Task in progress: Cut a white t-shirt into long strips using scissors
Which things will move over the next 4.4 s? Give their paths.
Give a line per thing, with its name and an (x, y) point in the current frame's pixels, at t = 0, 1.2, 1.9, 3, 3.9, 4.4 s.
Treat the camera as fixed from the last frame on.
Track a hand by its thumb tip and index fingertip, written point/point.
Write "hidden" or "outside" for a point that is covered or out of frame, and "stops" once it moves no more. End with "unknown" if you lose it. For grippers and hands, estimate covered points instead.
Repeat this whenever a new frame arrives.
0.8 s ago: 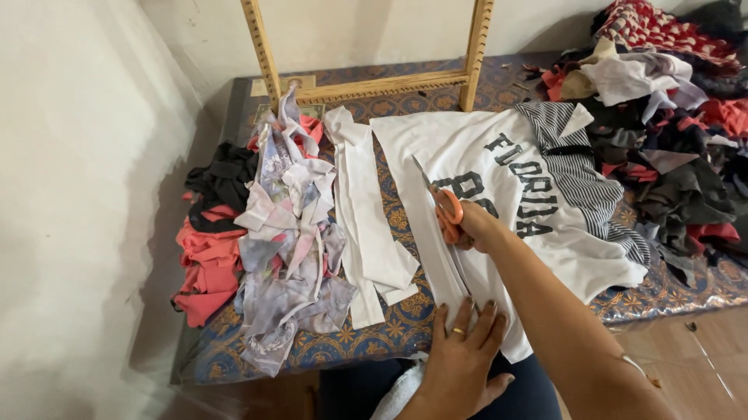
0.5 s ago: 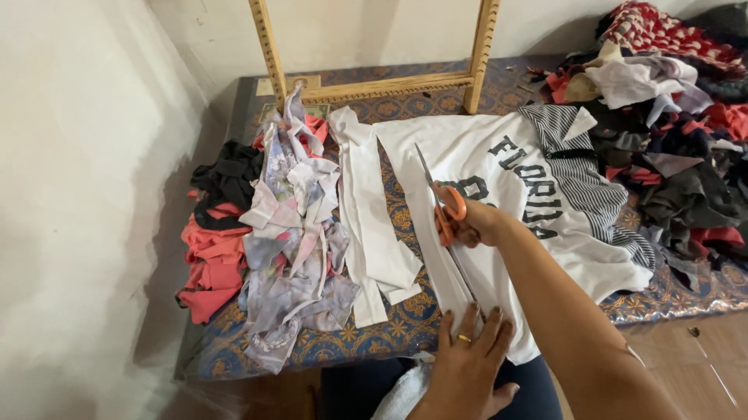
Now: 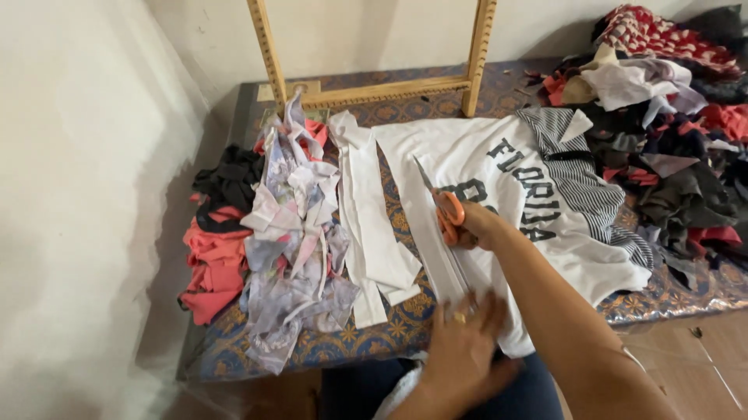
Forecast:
orange-handled scissors: (443, 207) (438, 192) (435, 182) (433, 192) (424, 170) (420, 162)
left hand: (515, 366)/(503, 303) (528, 370)/(513, 308) (524, 370)/(513, 307) (489, 309)/(483, 267) (503, 319)/(495, 277) (503, 317)/(495, 274)
right hand: (437, 190)/(442, 228) (436, 170)/(438, 215) (430, 158)/(435, 200) (429, 186)/(432, 214) (422, 144)/(427, 193) (419, 132)/(418, 178)

